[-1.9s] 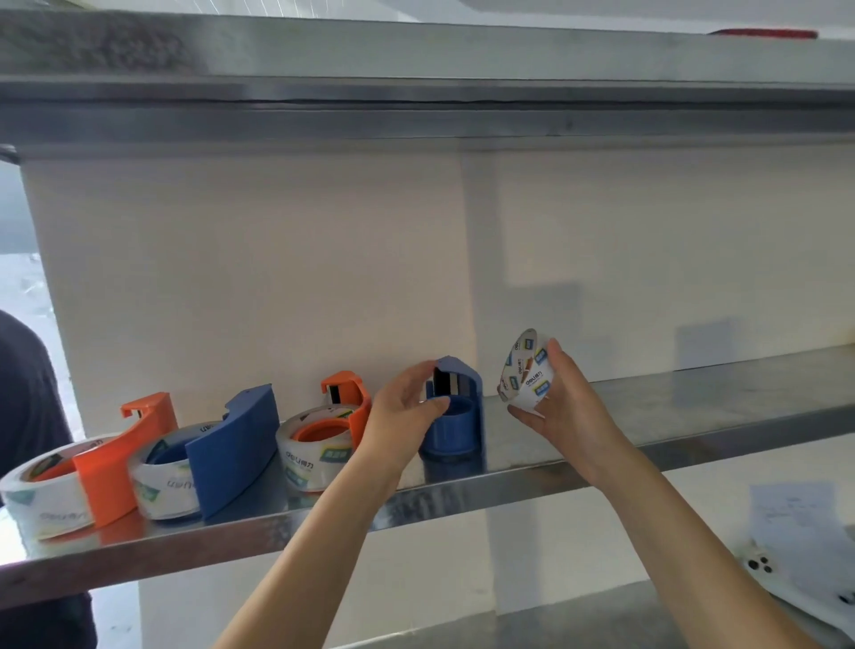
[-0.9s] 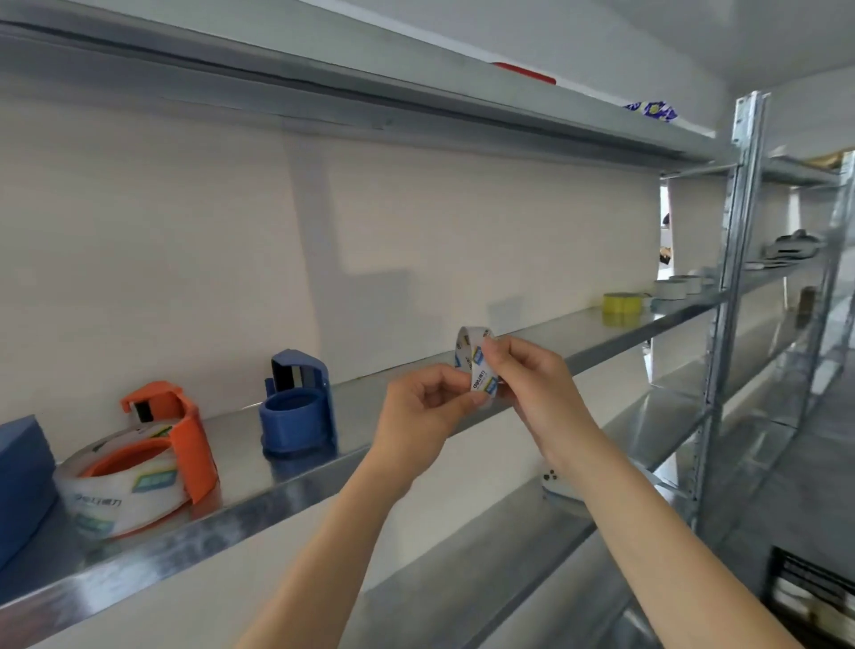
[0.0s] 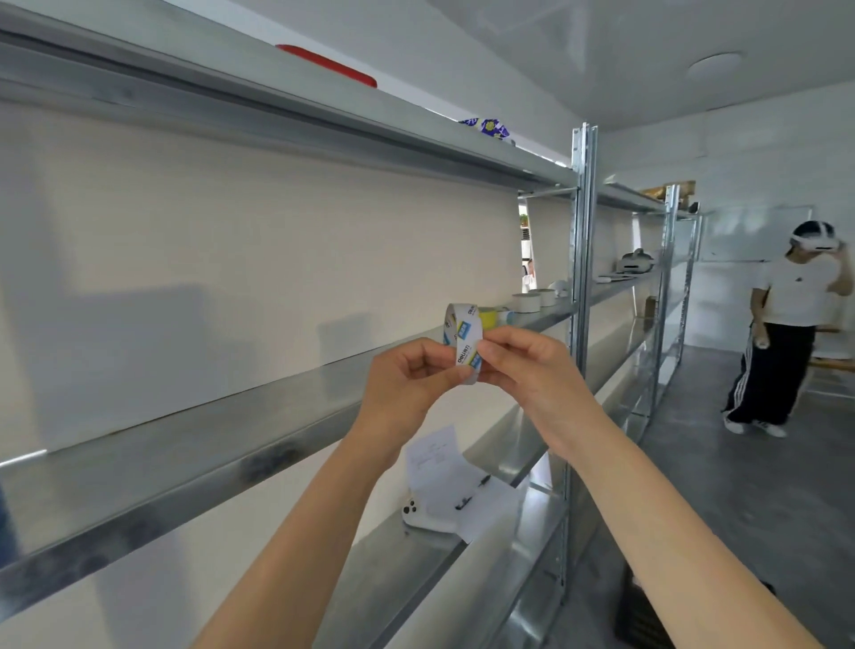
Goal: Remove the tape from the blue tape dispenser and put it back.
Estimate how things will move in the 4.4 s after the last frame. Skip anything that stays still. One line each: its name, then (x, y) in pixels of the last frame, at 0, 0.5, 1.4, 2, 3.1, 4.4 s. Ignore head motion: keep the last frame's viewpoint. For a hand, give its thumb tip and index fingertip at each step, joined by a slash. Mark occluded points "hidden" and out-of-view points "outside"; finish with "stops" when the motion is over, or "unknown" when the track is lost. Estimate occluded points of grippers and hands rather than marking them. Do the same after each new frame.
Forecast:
thin white printed tape roll: (462, 340) (560, 317) (565, 283) (507, 278) (468, 285) (481, 322)
yellow tape roll: (489, 318) (489, 318) (489, 318) (489, 318) (484, 304) (534, 271)
left hand: (472, 371)/(467, 364) (567, 343)/(557, 334) (569, 295)/(562, 291) (518, 287)/(514, 283) (480, 292)/(481, 287) (534, 279)/(533, 269)
right hand: (479, 347)/(466, 343) (576, 328)/(566, 317) (573, 289)/(570, 285) (519, 280)/(517, 279) (485, 308)/(481, 306) (540, 273)/(531, 285)

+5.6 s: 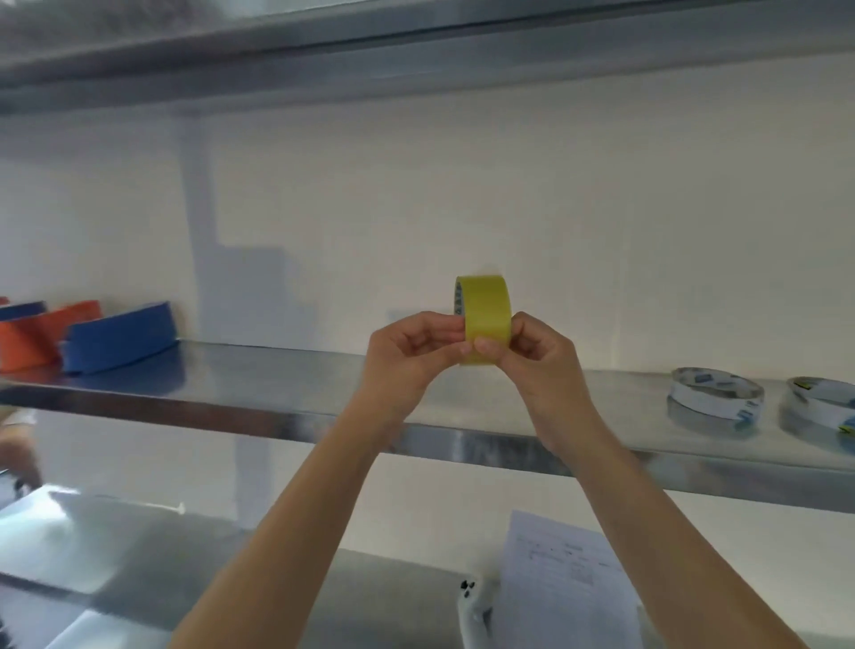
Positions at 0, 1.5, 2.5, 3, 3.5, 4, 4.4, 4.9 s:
yellow tape roll: (482, 317) outside outside outside outside (37, 290) (77, 291) (77, 285)
blue tape dispenser: (120, 339) (120, 339) (120, 339) (120, 339) (120, 339) (120, 339) (143, 342) (138, 307)
left hand: (468, 349)/(467, 330) outside outside outside outside (34, 305)/(55, 298) (96, 375)/(134, 346) (109, 350)/(117, 312)
right hand: (473, 340)/(491, 353) outside outside outside outside (28, 298)/(20, 303) (68, 298)/(63, 303) (72, 293)/(59, 296)

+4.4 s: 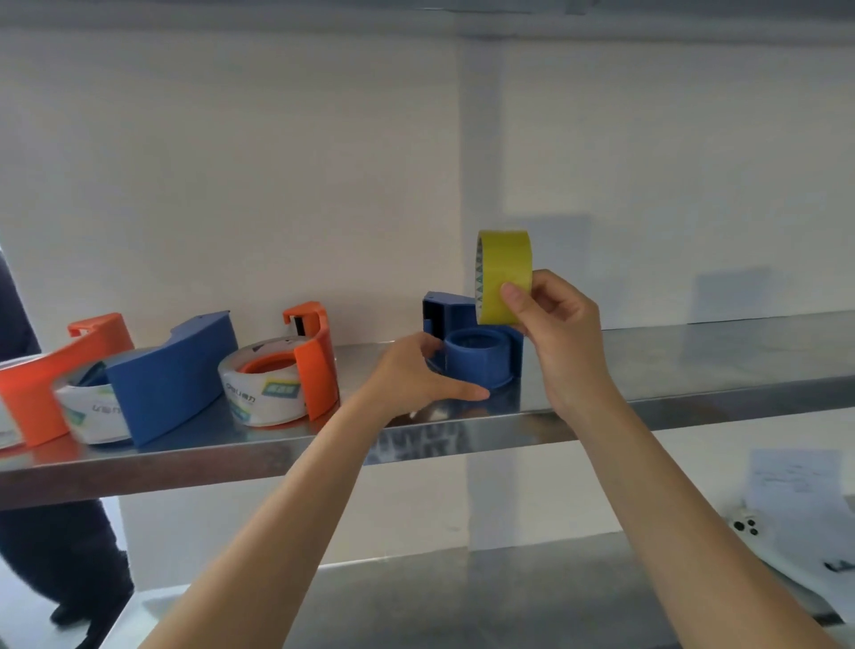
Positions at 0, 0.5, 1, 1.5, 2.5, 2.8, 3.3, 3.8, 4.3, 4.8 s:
yellow tape roll: (504, 277) (512, 267) (491, 277) (479, 290) (441, 307) (422, 316) (432, 330) (420, 330) (419, 339) (437, 310)
blue tape dispenser: (472, 344) (458, 299) (426, 279) (421, 261) (445, 255) (421, 263) (426, 276) (423, 279) (431, 300) (444, 262)
left hand: (488, 393)/(457, 351) (480, 359)/(448, 307) (448, 344)/(419, 277) (440, 328)/(427, 254) (465, 292)/(472, 305) (449, 308)/(461, 300) (466, 351)/(469, 335) (456, 331)/(452, 341) (460, 334)/(449, 351) (473, 299)/(469, 340)
right hand: (502, 287)/(500, 295) (512, 278)/(510, 284) (491, 287)/(490, 298) (480, 302)/(479, 311) (434, 350)/(434, 325) (486, 293)/(474, 294) (436, 292)/(423, 280) (419, 284)/(422, 280) (432, 209)/(435, 209) (474, 164)/(475, 162)

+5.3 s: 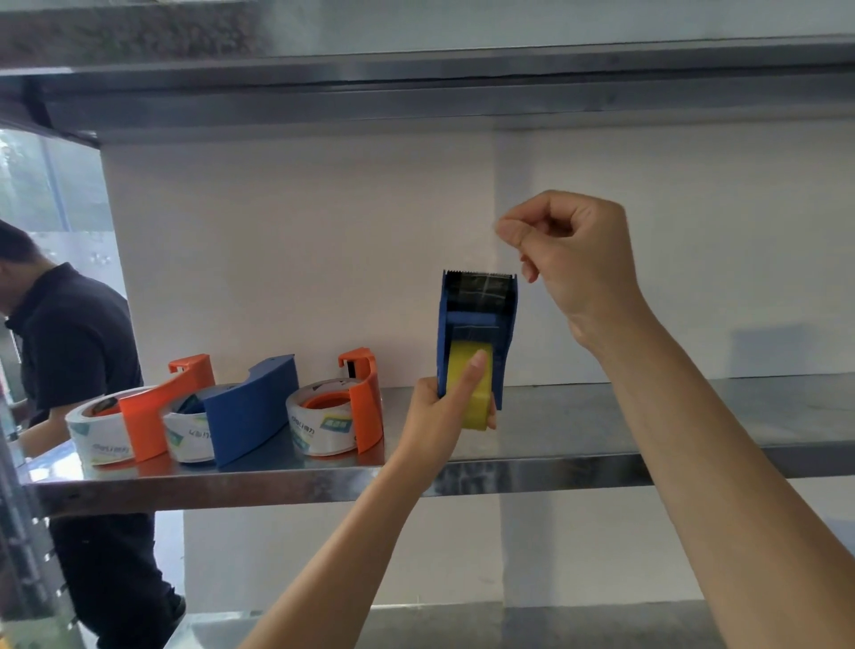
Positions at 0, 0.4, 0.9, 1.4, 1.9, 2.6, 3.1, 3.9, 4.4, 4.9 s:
yellow tape roll: (469, 383) (467, 386) (488, 395) (507, 392) (489, 389) (472, 382) (484, 377) (472, 383) stops
blue tape dispenser: (476, 337) (453, 333) (479, 340) (490, 338) (475, 338) (454, 339) (469, 332) (467, 340) (484, 342) (486, 342)
left hand: (486, 355)/(477, 387) (479, 365)/(451, 410) (490, 383)/(464, 406) (503, 384)/(482, 427) (488, 368)/(460, 421) (500, 388)/(496, 410) (511, 385)/(510, 410) (500, 383)/(506, 422) (501, 384)/(502, 430) (501, 383)/(498, 428)
right hand: (499, 224)/(498, 226) (546, 232)/(546, 232) (578, 239)/(577, 241) (599, 236)/(599, 239) (577, 239)/(576, 241) (509, 229)/(512, 225) (506, 224)/(502, 220) (479, 233)/(479, 238) (496, 215)/(497, 218) (513, 221)/(509, 223)

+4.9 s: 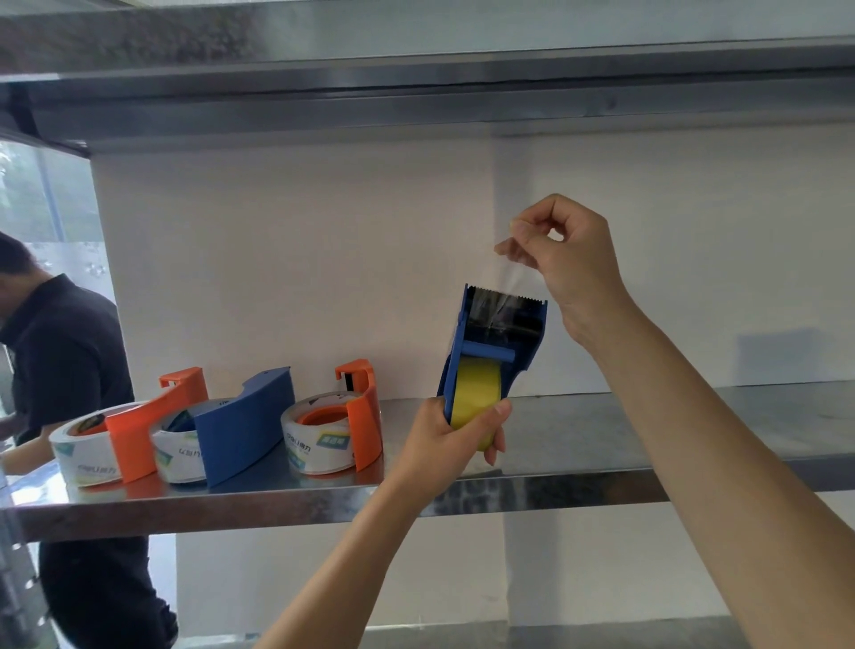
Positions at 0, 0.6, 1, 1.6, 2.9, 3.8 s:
yellow tape roll: (476, 400) (452, 391) (450, 406) (438, 395) (460, 430) (460, 431)
blue tape dispenser: (489, 355) (477, 350) (465, 362) (449, 352) (469, 404) (470, 408)
left hand: (506, 397)/(503, 445) (490, 393)/(465, 419) (446, 379)/(430, 416) (416, 358)/(422, 389) (459, 425)/(432, 377) (466, 439)/(436, 380)
right hand: (516, 229)/(512, 231) (501, 311)/(478, 310) (478, 313)/(459, 313) (457, 359)/(456, 324) (490, 362)/(472, 397) (490, 367)/(480, 399)

